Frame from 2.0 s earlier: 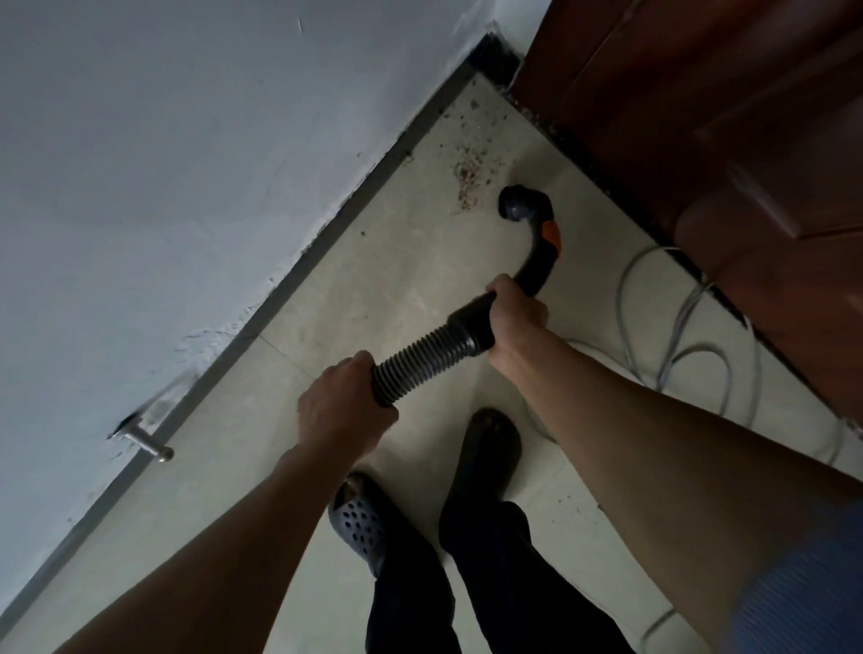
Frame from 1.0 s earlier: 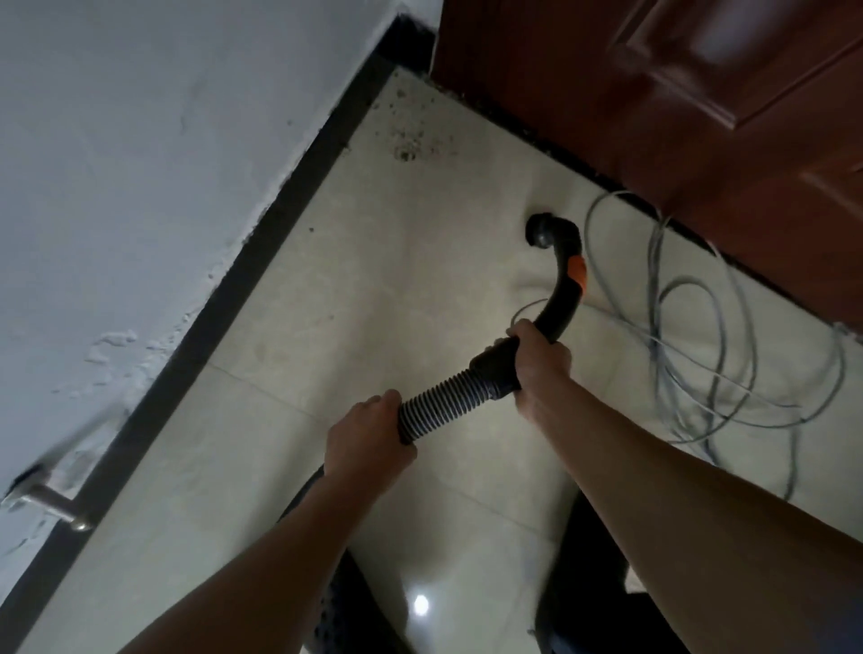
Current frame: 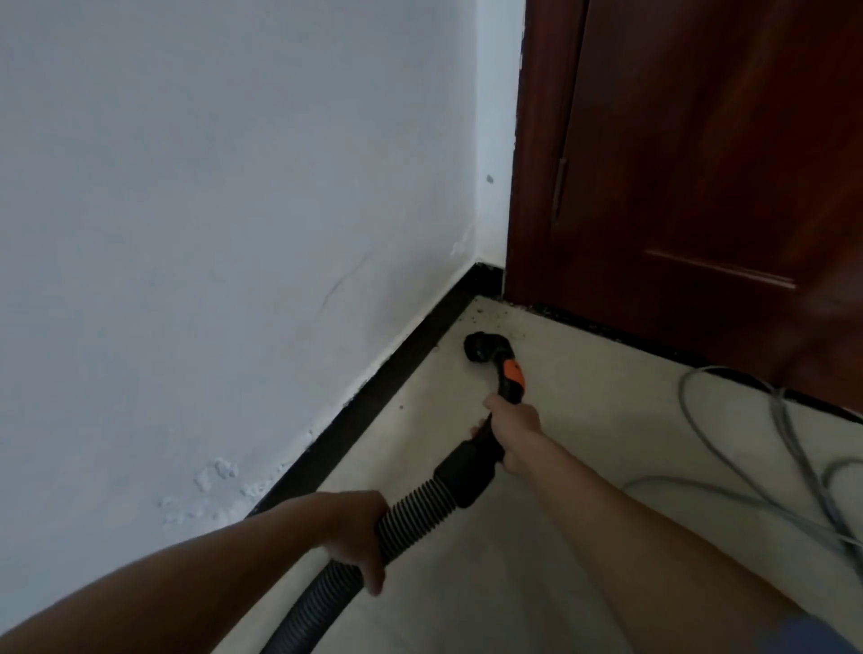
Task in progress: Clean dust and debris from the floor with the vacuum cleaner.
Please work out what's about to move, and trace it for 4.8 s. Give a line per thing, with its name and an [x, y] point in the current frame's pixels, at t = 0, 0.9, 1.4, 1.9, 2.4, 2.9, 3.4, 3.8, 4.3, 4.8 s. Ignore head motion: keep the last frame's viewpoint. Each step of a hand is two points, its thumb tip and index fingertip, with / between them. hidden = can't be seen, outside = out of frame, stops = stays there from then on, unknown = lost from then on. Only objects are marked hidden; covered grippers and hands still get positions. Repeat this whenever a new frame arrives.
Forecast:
ribbed vacuum hose with brush nozzle: [437, 499] [364, 549] [293, 612] [409, 458] outside [425, 508] [424, 480] [442, 456] [457, 434] [443, 420]
left hand: [380, 590]/[386, 545] [276, 632]/[287, 595] outside [359, 540]/[363, 500] outside [362, 576]/[375, 532] [386, 556]/[390, 509] [409, 522]/[409, 481] [417, 484]/[418, 448] [425, 470]/[416, 436]
right hand: [485, 403]/[488, 409] [438, 453]/[447, 460] [369, 490]/[386, 494] [453, 377]/[457, 384] [379, 501]/[410, 495] [507, 422]/[522, 438] [484, 392]/[497, 398] [496, 375]/[509, 382] [527, 370]/[536, 379] [489, 338]/[499, 343]

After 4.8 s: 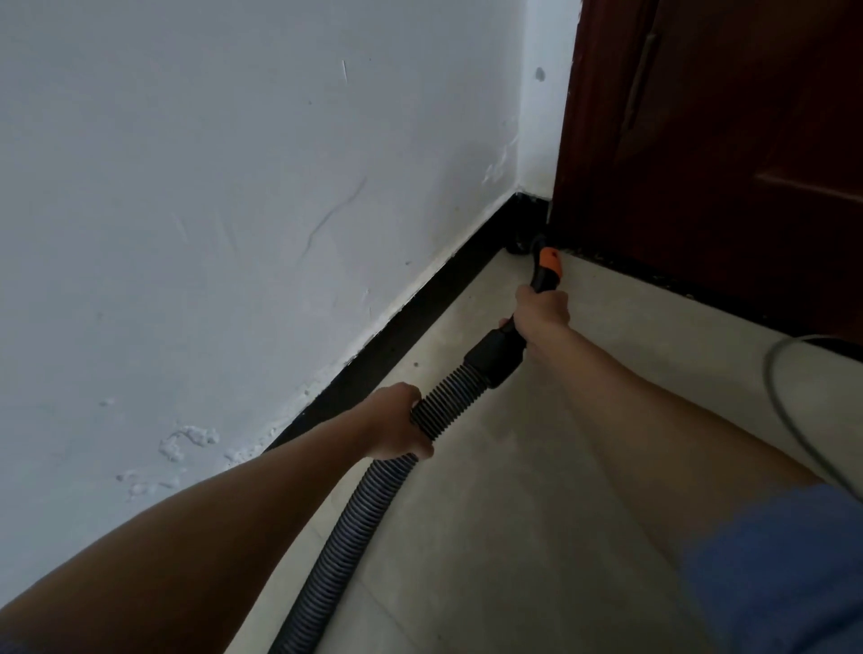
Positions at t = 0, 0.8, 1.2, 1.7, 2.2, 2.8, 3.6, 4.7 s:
ribbed vacuum hose with brush nozzle: [461, 387] [488, 405] [455, 387] [622, 488] [730, 535] [612, 485] [475, 529] outside
left hand: [434, 448]/[427, 405] [426, 448]/[434, 409] [419, 450]/[420, 412] [563, 541]/[569, 490] [649, 562]/[651, 519] [532, 526]/[549, 494] [412, 617]/[412, 574] outside
right hand: [524, 290]/[537, 296] [593, 358]/[588, 370] [527, 300]/[539, 317] [724, 395]/[719, 408] outside [747, 440]/[739, 449] [569, 415]/[571, 425] [334, 546]/[359, 540]

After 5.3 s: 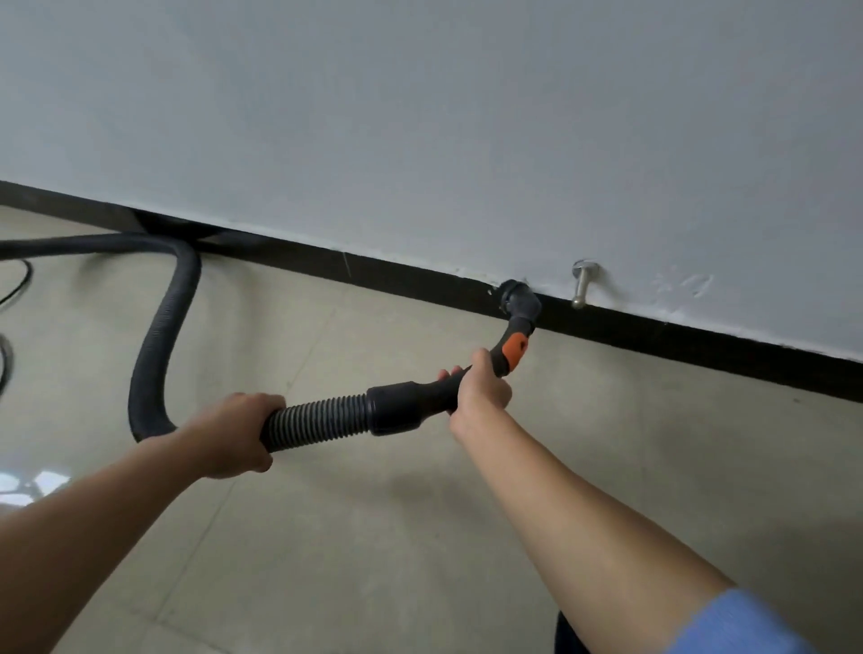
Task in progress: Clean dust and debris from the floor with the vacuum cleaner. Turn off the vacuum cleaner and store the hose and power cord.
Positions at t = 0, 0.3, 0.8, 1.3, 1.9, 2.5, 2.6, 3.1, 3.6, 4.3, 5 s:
ribbed vacuum hose with brush nozzle: [330, 418] [273, 397] [153, 423] outside outside outside outside outside [59, 401] outside hidden
left hand: [265, 457]/[279, 432] [221, 438]/[224, 417] [112, 435]/[119, 420] outside outside [3, 429]/[17, 414] [44, 414]/[51, 397] outside [186, 411]/[185, 389] outside unknown
right hand: [468, 356]/[469, 369] [409, 340]/[413, 351] [322, 325]/[325, 340] [238, 358]/[235, 363] [62, 306]/[68, 312] [267, 338]/[264, 342] [287, 320]/[291, 324] [251, 404]/[249, 412] [386, 315]/[398, 318] [115, 357]/[114, 357] outside

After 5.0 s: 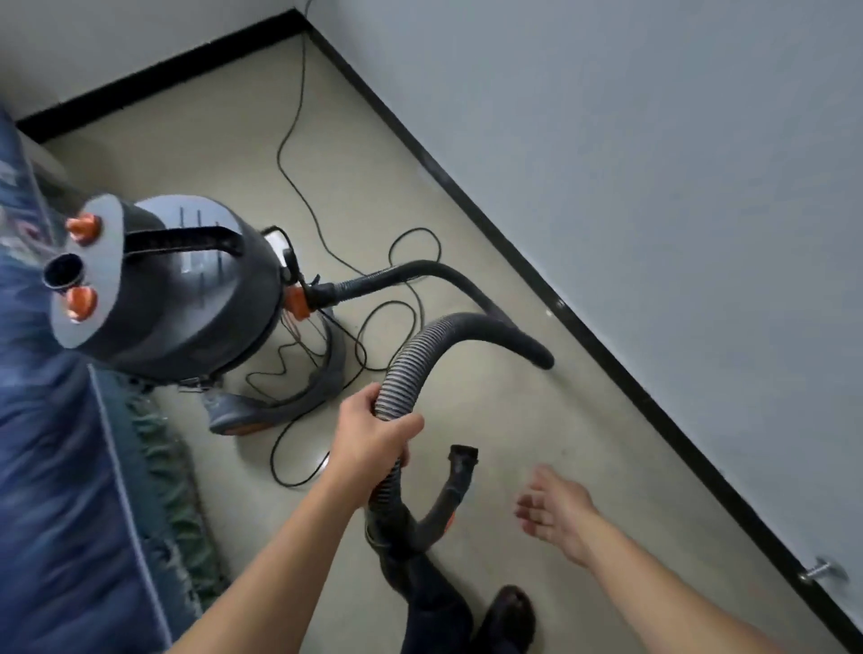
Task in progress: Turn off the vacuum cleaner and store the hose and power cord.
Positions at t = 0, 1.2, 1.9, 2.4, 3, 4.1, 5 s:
ribbed vacuum hose with brush nozzle: [438, 334] outside outside outside outside outside outside
left hand: [420, 425]/[408, 410] outside outside outside outside outside outside
right hand: [533, 468]/[524, 489] [181, 384]/[201, 403] [110, 265]/[113, 269] [54, 296]/[77, 287] [69, 294]/[68, 298] [63, 222]/[72, 225] outside

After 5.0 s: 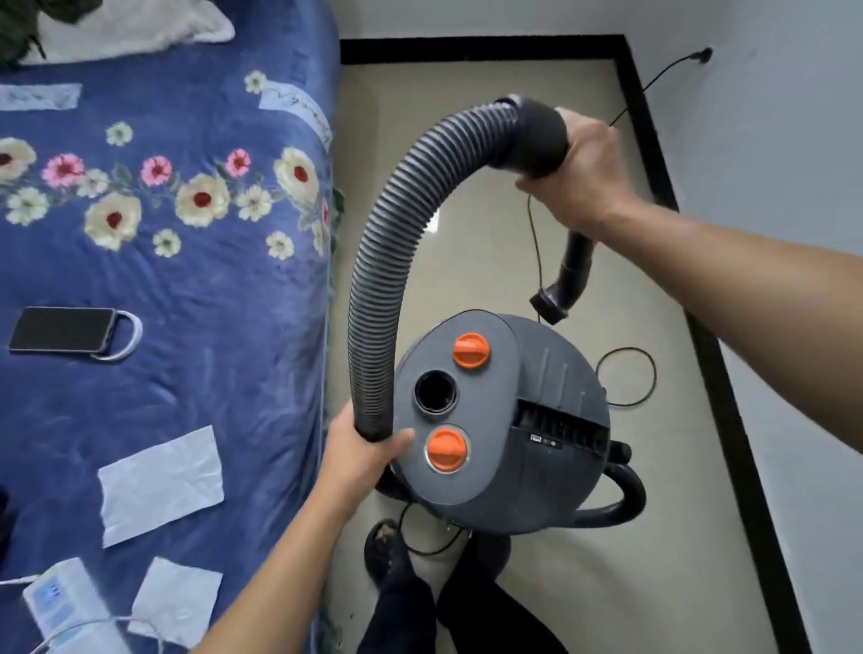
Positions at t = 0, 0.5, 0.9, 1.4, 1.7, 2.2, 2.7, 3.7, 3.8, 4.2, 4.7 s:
ribbed vacuum hose with brush nozzle: [382, 256] [445, 275] [473, 333] [521, 332] [599, 352] [622, 367] [600, 345] [629, 366] [651, 423] stops
left hand: [416, 438]/[395, 412] [392, 517]/[391, 482] [400, 500]/[390, 496] [416, 330]/[387, 324] [482, 327]/[464, 294] [513, 377]/[461, 321] [493, 368]/[452, 320] [505, 372]/[453, 329] [500, 374]/[453, 331] [582, 475]/[563, 462] outside
right hand: [518, 175]/[530, 148] [613, 256]/[630, 244] [637, 381]/[659, 382] [672, 492]/[682, 506] [615, 507]/[616, 513] [634, 475]/[629, 497] [630, 460]/[611, 491] [617, 454]/[628, 452] [632, 501]/[640, 492] outside outside

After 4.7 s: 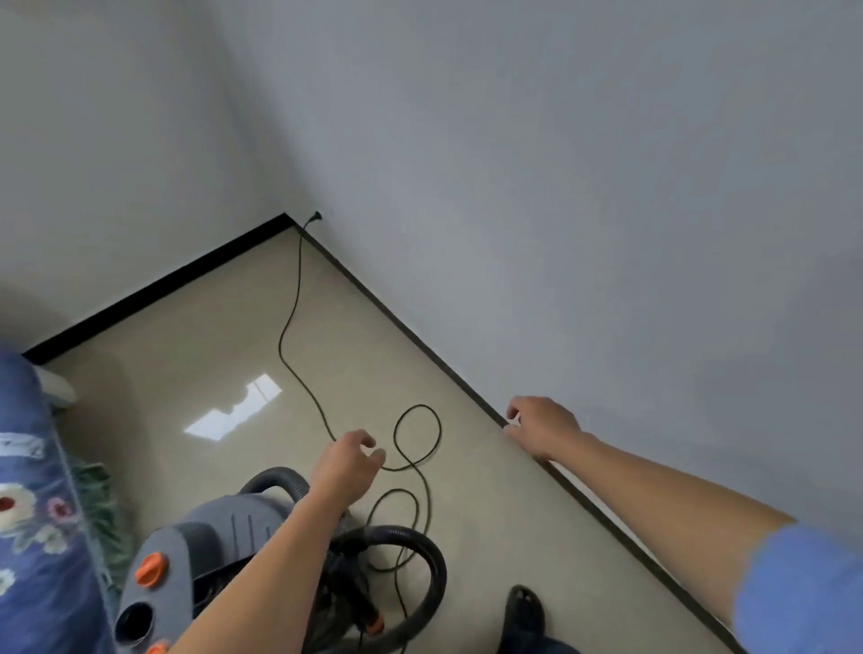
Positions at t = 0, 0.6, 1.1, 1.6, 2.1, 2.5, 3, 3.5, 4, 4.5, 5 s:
black power cord with plug: [407, 465] [407, 465] [407, 465] [407, 465] [407, 465] [407, 465] [407, 465] [256, 255] [268, 256] [271, 250] [257, 236]
left hand: [382, 447]/[372, 443] [335, 324]/[325, 328] [212, 249]/[206, 257] [130, 185]/[127, 196] [108, 153]/[110, 158] [154, 137]/[157, 140] [209, 159]/[211, 161] [245, 204]/[246, 206] [266, 207]/[267, 209] [264, 205]/[265, 207] [257, 208]/[259, 209]
right hand: [512, 424]/[510, 419] [411, 259]/[410, 257] [312, 203]/[316, 202] [242, 166]/[249, 167] [225, 164]/[236, 168] [250, 180]/[249, 184] [268, 197]/[264, 196] [315, 215]/[315, 220] [319, 221]/[318, 228] [297, 240]/[293, 244] [298, 232]/[292, 227]

